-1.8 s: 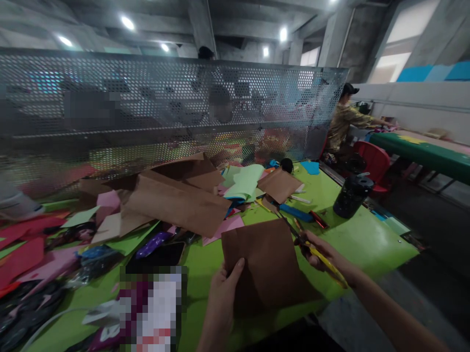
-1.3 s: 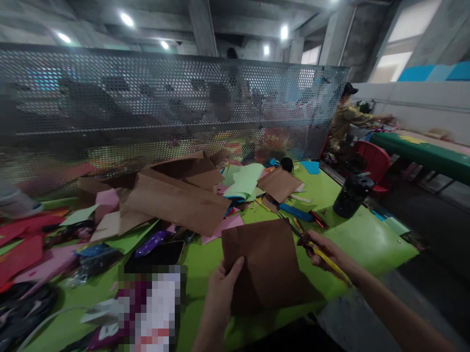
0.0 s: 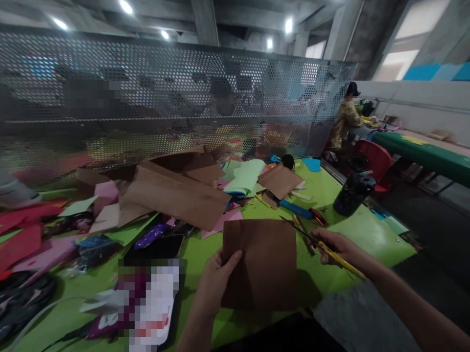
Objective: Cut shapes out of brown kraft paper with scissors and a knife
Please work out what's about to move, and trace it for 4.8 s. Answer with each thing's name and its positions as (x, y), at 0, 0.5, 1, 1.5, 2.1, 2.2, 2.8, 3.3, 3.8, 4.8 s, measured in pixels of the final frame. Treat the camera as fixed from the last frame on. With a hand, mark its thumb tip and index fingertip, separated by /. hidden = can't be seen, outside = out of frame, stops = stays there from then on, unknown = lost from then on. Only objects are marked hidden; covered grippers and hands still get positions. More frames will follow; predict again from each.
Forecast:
folded brown kraft paper: (260, 264) (264, 275) (273, 292) (275, 300) (274, 300) (274, 300) (269, 301) (266, 311) (260, 312) (265, 260)
scissors with yellow and red handles: (320, 245) (320, 244) (312, 244) (313, 252) (313, 253) (314, 253) (322, 253) (323, 257) (323, 256) (311, 231)
left hand: (243, 250)/(241, 246) (249, 252)/(249, 247) (259, 261)/(257, 254) (262, 266)/(260, 260) (261, 264)/(263, 262) (260, 261)/(259, 261) (258, 258)/(244, 267) (260, 265)/(253, 273) (256, 264)/(252, 271) (248, 239)/(247, 241)
right hand: (314, 259)/(311, 248) (320, 263)/(309, 244) (313, 262)/(296, 242) (310, 274)/(294, 252) (307, 273)/(299, 254) (307, 274)/(301, 254) (315, 275)/(306, 253) (317, 283)/(304, 254) (316, 280)/(306, 254) (304, 239)/(298, 228)

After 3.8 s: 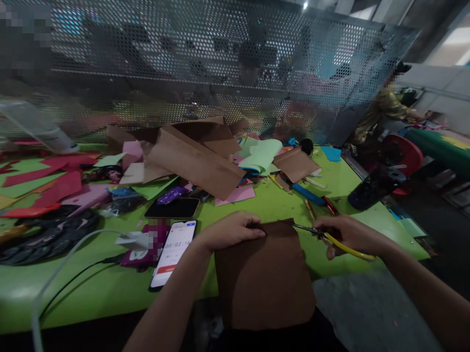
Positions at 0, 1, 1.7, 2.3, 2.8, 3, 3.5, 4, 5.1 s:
folded brown kraft paper: (265, 275) (273, 233) (271, 221) (277, 235) (279, 233) (287, 238) (275, 232) (270, 226) (272, 231)
scissors with yellow and red handles: (331, 240) (324, 215) (320, 214) (331, 223) (333, 210) (331, 201) (327, 185) (301, 190) (370, 224)
left hand: (265, 235)/(260, 240) (259, 212)/(257, 214) (242, 209)/(248, 211) (246, 214)/(242, 208) (243, 217)/(240, 213) (229, 219)/(234, 217) (249, 238)/(252, 222) (232, 214)/(234, 207) (254, 218)/(253, 196)
right hand: (321, 259)/(313, 235) (315, 221)/(309, 211) (304, 222)/(310, 204) (320, 234)/(320, 220) (325, 222)/(324, 208) unknown

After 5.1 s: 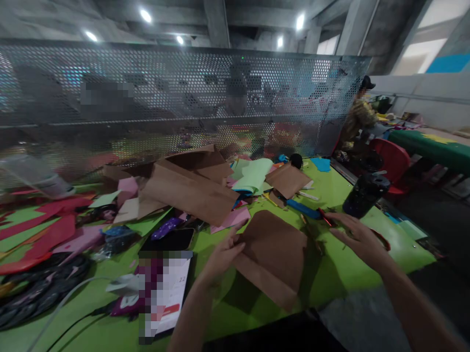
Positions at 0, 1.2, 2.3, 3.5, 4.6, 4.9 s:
blue utility knife: (304, 209) (300, 208) (357, 264) (359, 266) (356, 262) (355, 265)
left hand: (249, 243)/(248, 219) (277, 279)/(281, 254) (282, 278)/(284, 246) (279, 279)/(284, 252) (283, 282)/(296, 264) (282, 284)/(298, 267)
right hand: (331, 230)/(324, 217) (309, 216)/(300, 205) (354, 304)/(337, 274) (354, 304)/(332, 289) (352, 293)/(333, 280) (350, 308)/(330, 280)

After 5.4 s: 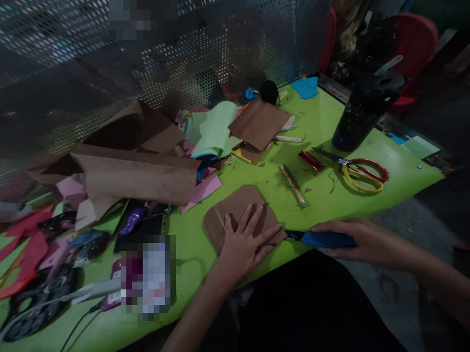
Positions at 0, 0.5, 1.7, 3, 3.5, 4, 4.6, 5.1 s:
blue utility knife: (323, 239) (319, 244) (299, 265) (289, 258) (284, 262) (284, 261) (278, 270) (266, 275)
left hand: (268, 243)/(281, 224) (270, 243)/(281, 224) (265, 248)/(270, 221) (259, 238)/(264, 215) (259, 237)/(264, 215) (259, 238)/(264, 216) (248, 237)/(260, 215) (252, 239)/(260, 216)
right hand: (330, 254)/(310, 230) (326, 259)/(306, 235) (305, 278)/(288, 249) (293, 272)/(281, 242) (288, 274)/(276, 245) (292, 272)/(277, 244) (285, 282)/(270, 253) (275, 288)/(260, 259)

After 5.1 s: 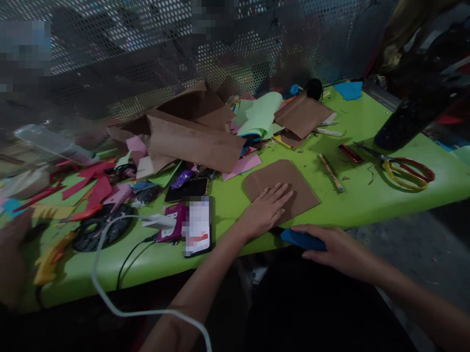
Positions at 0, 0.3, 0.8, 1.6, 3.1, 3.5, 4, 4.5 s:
folded brown kraft paper: (281, 192) (280, 192) (282, 193) (277, 181) (271, 144) (275, 156) (270, 147) (261, 161)
blue utility knife: (300, 239) (287, 253) (339, 150) (324, 148) stops
left hand: (286, 210)/(294, 194) (285, 211)/(295, 193) (270, 186)/(265, 165) unknown
right hand: (306, 253)/(291, 229) (296, 268)/(280, 242) (337, 163)/(335, 145) (294, 168)/(293, 156) (293, 138)/(289, 134) (299, 139)/(297, 136) (300, 137)/(297, 135) (285, 159)/(274, 147)

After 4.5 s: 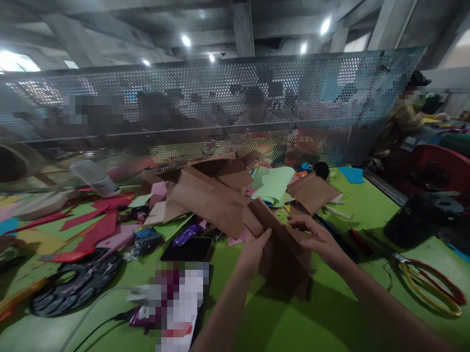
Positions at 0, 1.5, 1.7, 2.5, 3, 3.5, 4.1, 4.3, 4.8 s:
folded brown kraft paper: (275, 238) (288, 242) (288, 241) (290, 250) (289, 241) (284, 244) (284, 253) (280, 248) (287, 237)
left hand: (274, 228)/(271, 221) (287, 237)/(286, 242) (284, 235)/(286, 237) (283, 239)/(286, 235) (284, 238)/(288, 241) (281, 234)/(283, 229) (277, 237)/(274, 237) (273, 233)/(270, 233) (278, 231)/(279, 221)
right hand: (300, 242)/(289, 226) (294, 233)/(291, 221) (292, 237)/(290, 227) (304, 235)/(295, 235) (294, 234)/(291, 229) (292, 241)/(288, 231) (300, 239)/(288, 237) (297, 241)/(281, 231) (291, 233)/(285, 231)

